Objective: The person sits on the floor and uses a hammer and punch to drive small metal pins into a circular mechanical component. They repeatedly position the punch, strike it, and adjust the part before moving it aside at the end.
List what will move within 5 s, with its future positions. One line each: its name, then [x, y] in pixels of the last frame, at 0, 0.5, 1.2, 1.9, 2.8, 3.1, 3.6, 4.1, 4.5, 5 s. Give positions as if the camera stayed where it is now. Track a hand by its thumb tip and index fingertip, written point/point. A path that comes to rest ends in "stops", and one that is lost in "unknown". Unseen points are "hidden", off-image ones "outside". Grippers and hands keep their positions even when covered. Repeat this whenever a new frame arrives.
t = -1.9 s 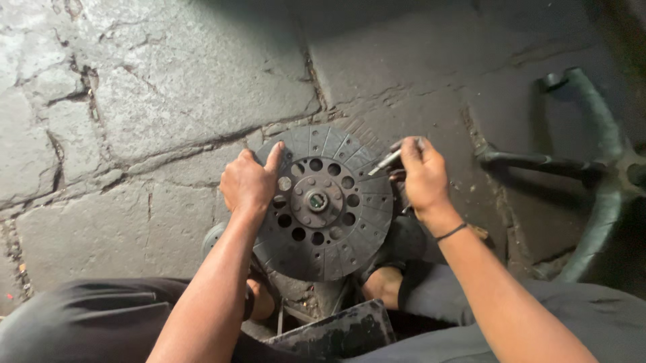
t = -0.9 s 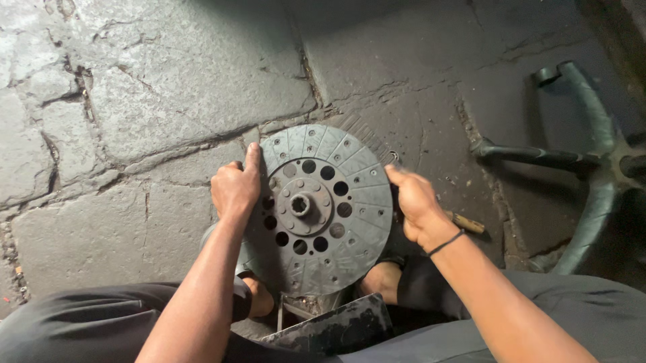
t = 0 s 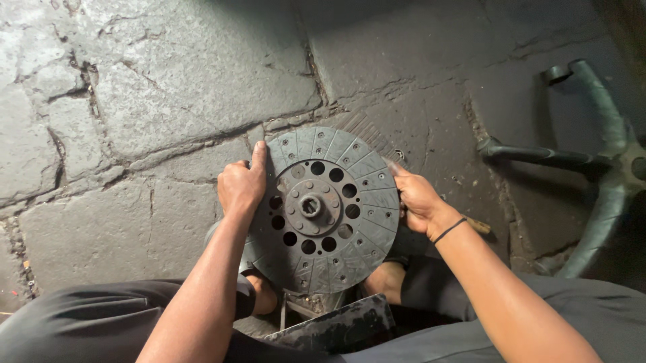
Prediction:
round clutch disc: [316, 209] [317, 209] [315, 213] [314, 209] [317, 209] [318, 209] [318, 214] [318, 216] [316, 216] [323, 221]
small metal bushing: hidden [383, 156] [380, 154] [380, 154] [380, 154] [380, 154] [380, 154] [388, 162] [390, 169] [401, 165]
left hand: [261, 144]/[251, 169] [264, 143]/[251, 169] [266, 155]/[246, 173] [240, 164]/[253, 180] [249, 170]/[261, 188] [253, 168]/[256, 176] [253, 168]/[262, 180] [254, 169]/[261, 183] [253, 169]/[259, 185] [262, 170]/[263, 180]
right hand: [376, 178]/[359, 158] [389, 172]/[387, 151] [377, 172]/[374, 171] [376, 169]/[375, 170] [382, 169]/[385, 167] [385, 177]/[389, 170] [400, 162]/[391, 149] [385, 174]/[392, 150] [393, 183]/[405, 155] [377, 234]/[372, 249]

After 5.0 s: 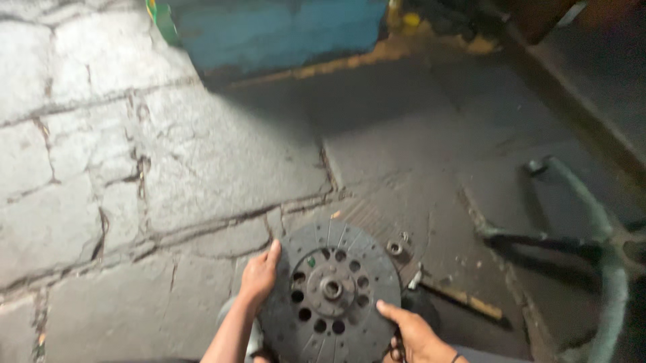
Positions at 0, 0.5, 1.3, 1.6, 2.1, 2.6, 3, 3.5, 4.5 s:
round clutch disc: [331, 292] [337, 288] [443, 225] [524, 220] [498, 240] [484, 244] [476, 246] [480, 248] [507, 232]
thin steel punch: hidden hidden hidden hidden [574, 323] [566, 328] [561, 337] [554, 339] [604, 341]
rectangular metal block with hole: hidden hidden [248, 239] [255, 239] [265, 238] [274, 238] [272, 291] hidden hidden
left hand: [277, 245]/[277, 255] [271, 236]/[290, 249] [257, 248]/[248, 231] [288, 280]/[268, 265] [279, 267]/[263, 265] [290, 245]/[273, 233] [286, 263]/[271, 279] [281, 293]/[277, 290] [291, 294]/[288, 291]
right hand: [382, 306]/[379, 321] [390, 310]/[374, 295] [504, 248]/[494, 246] [579, 244]/[570, 260] [557, 256]/[556, 268] [543, 259]/[539, 272] [537, 266]/[530, 280] [532, 268]/[529, 269] [592, 260]/[571, 280]

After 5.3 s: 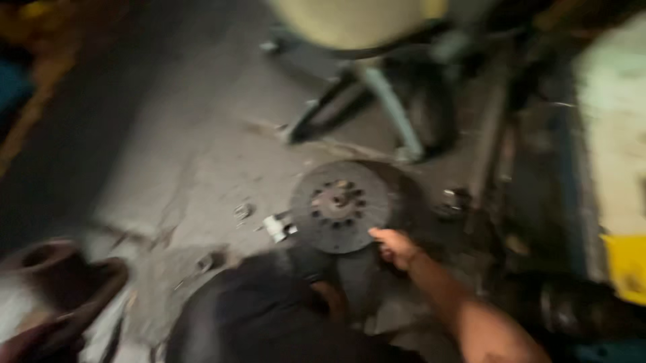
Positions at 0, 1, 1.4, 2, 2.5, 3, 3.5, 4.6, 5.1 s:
round clutch disc: [340, 206] [409, 242] stops
thin steel punch: hidden [433, 361] hidden hidden hidden hidden outside hidden hidden
rectangular metal block with hole: hidden outside [349, 347] [409, 330] outside outside outside outside outside
rusty flanged metal sleeve: [67, 289] [433, 305] [533, 357] [479, 259] stops
left hand: [233, 253]/[242, 258] [393, 315]/[400, 345] [371, 297]/[371, 331] [391, 294]/[403, 309] [400, 297]/[403, 301] [402, 295]/[404, 302] [404, 293]/[409, 302] [417, 304]/[420, 314] [407, 302]/[408, 311]
right hand: [375, 231]/[374, 240] [457, 315]/[415, 314] outside/[534, 343] [428, 346]/[410, 328] outside outside outside outside outside

